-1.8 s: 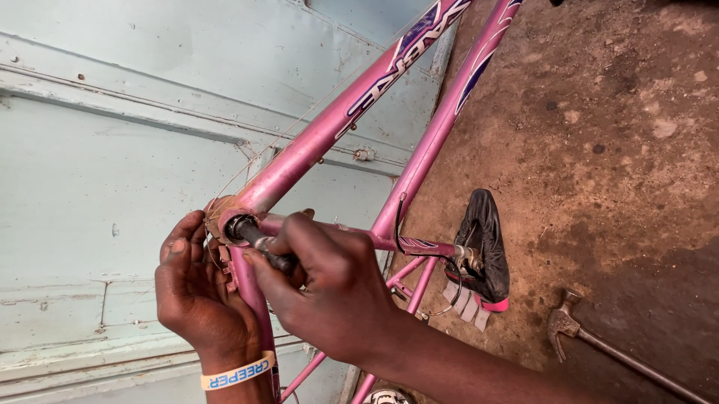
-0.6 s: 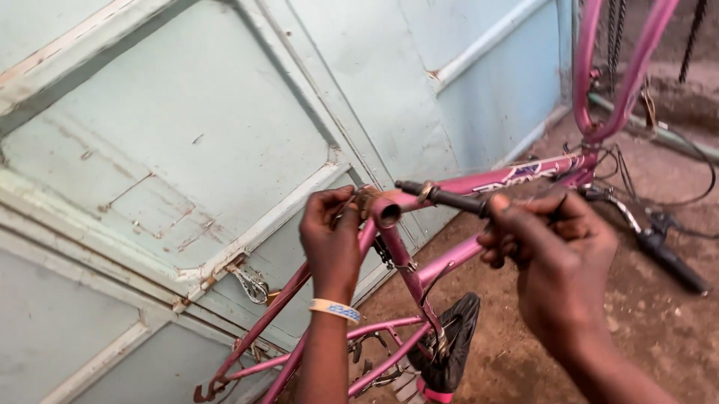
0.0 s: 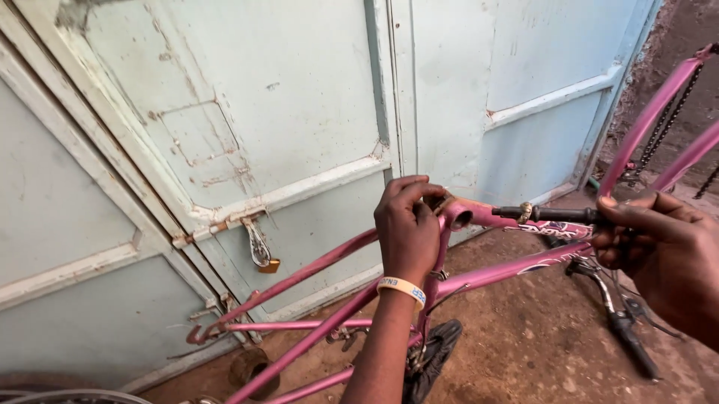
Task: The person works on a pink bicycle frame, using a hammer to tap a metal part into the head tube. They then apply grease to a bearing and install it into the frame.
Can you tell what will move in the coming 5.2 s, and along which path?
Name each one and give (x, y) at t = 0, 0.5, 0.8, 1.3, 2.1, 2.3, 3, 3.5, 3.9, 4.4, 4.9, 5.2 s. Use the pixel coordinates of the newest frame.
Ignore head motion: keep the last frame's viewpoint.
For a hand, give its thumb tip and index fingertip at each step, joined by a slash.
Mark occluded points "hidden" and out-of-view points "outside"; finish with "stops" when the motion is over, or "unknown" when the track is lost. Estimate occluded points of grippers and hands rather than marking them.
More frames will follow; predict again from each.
black bottom bracket spindle with bearing: (553, 214) (564, 309) (547, 349) outside outside outside outside outside outside outside outside (412, 243)
large orange-handled screwdriver: hidden hidden hidden hidden hidden hidden hidden hidden hidden outside (542, 222) (576, 68)
left hand: (414, 212)/(442, 199) (434, 237)/(426, 229) (423, 336)/(411, 327) outside outside outside outside outside outside outside outside (423, 272)/(453, 294)
right hand: (608, 210)/(624, 221) (619, 308)/(647, 318) (592, 372)/(616, 390) outside outside outside outside outside outside outside (638, 169)/(542, 211) (619, 38)/(591, 55)

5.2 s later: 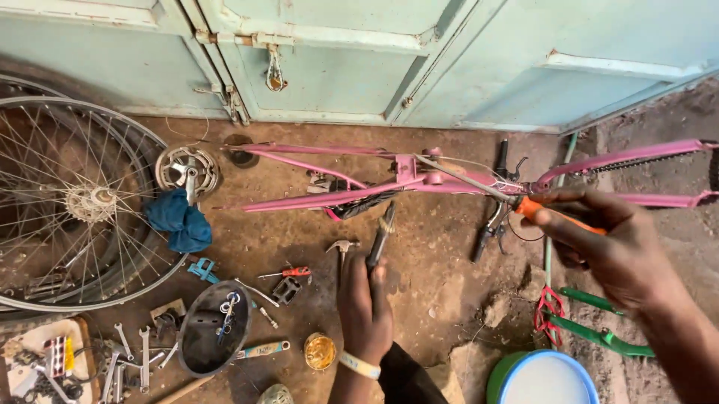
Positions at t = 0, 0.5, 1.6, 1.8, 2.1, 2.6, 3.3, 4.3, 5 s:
black bottom bracket spindle with bearing: (379, 240) (397, 177) (382, 178) (383, 177) (382, 176) (378, 174) (384, 184) (402, 173) (455, 198)
large orange-handled screwdriver: (519, 204) (492, 157) (450, 155) (445, 153) (438, 158) (449, 148) (450, 263) (467, 244) (490, 219)
left hand: (373, 268)/(381, 267) (391, 200)/(385, 179) (378, 199)/(374, 180) (380, 198)/(373, 181) (377, 195)/(374, 181) (374, 193)/(379, 191) (396, 201)/(413, 211) (408, 198)/(419, 214) (454, 226)/(452, 249)
right hand: (540, 216)/(534, 201) (497, 170)/(502, 165) (463, 154)/(471, 160) (456, 155)/(468, 160) (490, 155)/(465, 152) (463, 158)/(466, 147) (466, 275)/(455, 280) (491, 268)/(494, 247) (510, 221)/(493, 210)

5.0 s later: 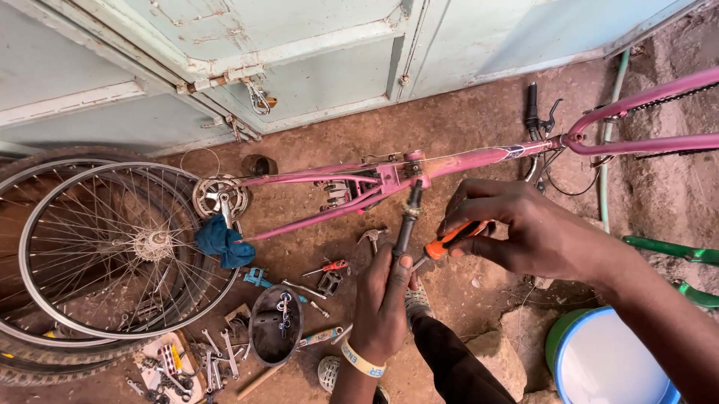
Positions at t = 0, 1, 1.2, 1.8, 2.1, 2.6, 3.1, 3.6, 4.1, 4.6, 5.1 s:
black bottom bracket spindle with bearing: (408, 224) (373, 185) (387, 192) (361, 183) (342, 192) (348, 187) stops
large orange-handled screwdriver: (434, 250) (469, 254) (471, 265) (451, 175) (441, 173) hidden hidden hidden hidden hidden hidden
left hand: (403, 258)/(415, 273) (384, 221)/(383, 221) (393, 227)/(394, 234) (360, 209)/(360, 203) (343, 217)/(349, 215) (349, 213)/(350, 202) (343, 214)/(349, 208) (343, 214)/(349, 206) (342, 211)/(349, 203) (348, 213)/(351, 205) (349, 212)/(352, 206)
right hand: (453, 251)/(437, 240) (489, 263)/(489, 259) (487, 281)/(468, 254) (448, 186)/(449, 173) (439, 186)/(437, 178) (407, 156)/(429, 166) (412, 174)/(413, 168) (416, 176)/(420, 165) (408, 165)/(429, 159) (414, 171)/(420, 157) (397, 177)/(401, 153)

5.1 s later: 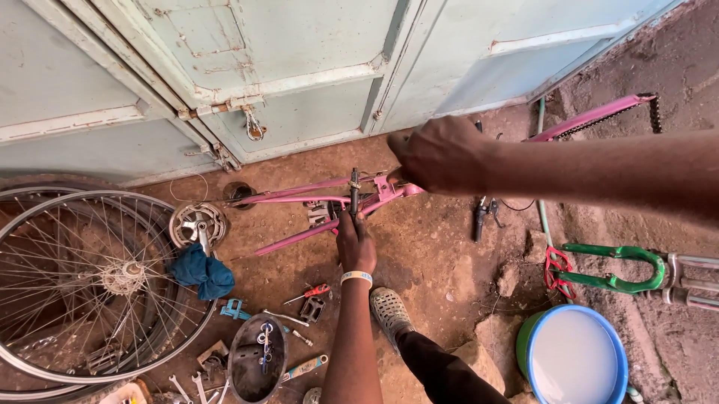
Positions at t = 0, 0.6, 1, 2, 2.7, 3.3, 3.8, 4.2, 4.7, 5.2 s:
black bottom bracket spindle with bearing: (354, 194) (354, 194) (354, 193) (353, 193) (356, 194) (354, 196) (352, 196) (353, 195) (349, 197) (334, 306)
large orange-handled screwdriver: hidden hidden hidden hidden hidden hidden hidden hidden (412, 181) (384, 307)
left hand: (359, 215)/(359, 211) (358, 215)/(357, 209) (358, 214)/(358, 207) (359, 214)/(358, 206) (360, 215)/(356, 205) (358, 215)/(354, 207) (358, 215)/(353, 206) (360, 215)/(352, 204) (352, 219)/(357, 217) (339, 326)/(344, 308)
right hand: (412, 174)/(414, 155) (444, 160)/(424, 153) (433, 188)/(424, 171) (428, 175)/(415, 177) (430, 173)/(407, 176) (433, 165)/(406, 175) (432, 161)/(415, 170) (410, 181)/(411, 165) (453, 171)/(432, 184) (395, 305)/(395, 301)

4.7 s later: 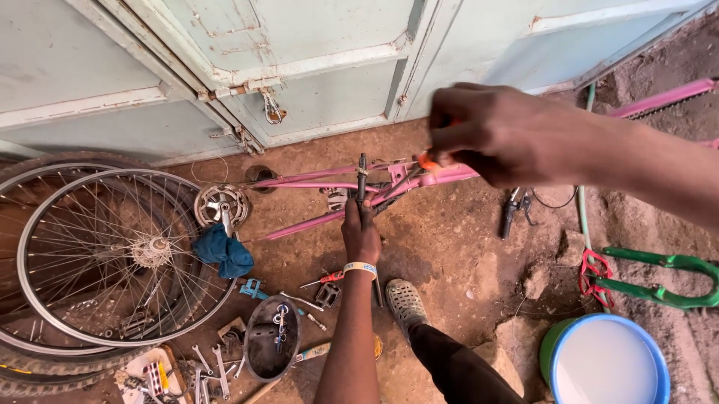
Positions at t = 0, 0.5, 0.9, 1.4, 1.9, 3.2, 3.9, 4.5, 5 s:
black bottom bracket spindle with bearing: (362, 181) (340, 291) (362, 267) (395, 255) (423, 237) (446, 217) (441, 203) (438, 196) (435, 199)
large orange-handled screwdriver: (422, 164) (401, 292) (344, 273) hidden hidden hidden hidden hidden hidden
left hand: (363, 203)/(369, 201) (343, 312)/(351, 294) (361, 285)/(360, 274) (395, 267)/(406, 252) (429, 257)/(438, 255) (426, 179)/(429, 161) (431, 187)/(432, 163) (432, 187)/(434, 164) (427, 187)/(428, 164)
right hand: (469, 155)/(443, 169) (408, 295)/(408, 291) (360, 276)/(358, 273) (400, 264)/(396, 262) (428, 255)/(417, 250) (447, 224)/(444, 240) (443, 205)/(433, 216) (442, 194)/(429, 208) (433, 208)/(433, 207)

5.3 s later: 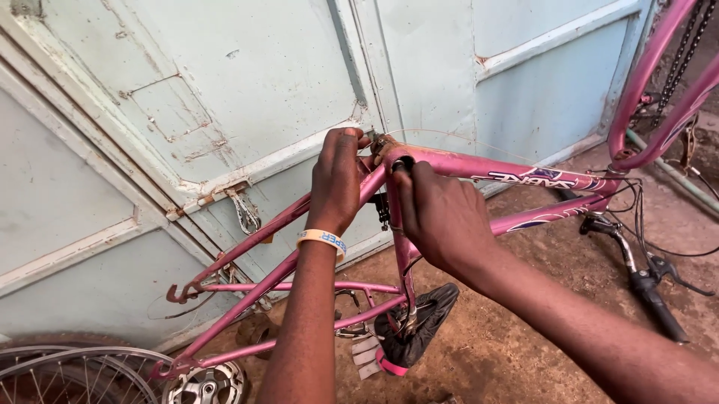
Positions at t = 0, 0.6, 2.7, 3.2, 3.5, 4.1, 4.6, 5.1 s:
left hand: (356, 131)/(367, 134) (349, 128)/(360, 131) (329, 377)/(311, 359) outside outside outside outside outside
right hand: (399, 178)/(418, 196) (396, 172)/(420, 179) outside outside outside outside outside outside

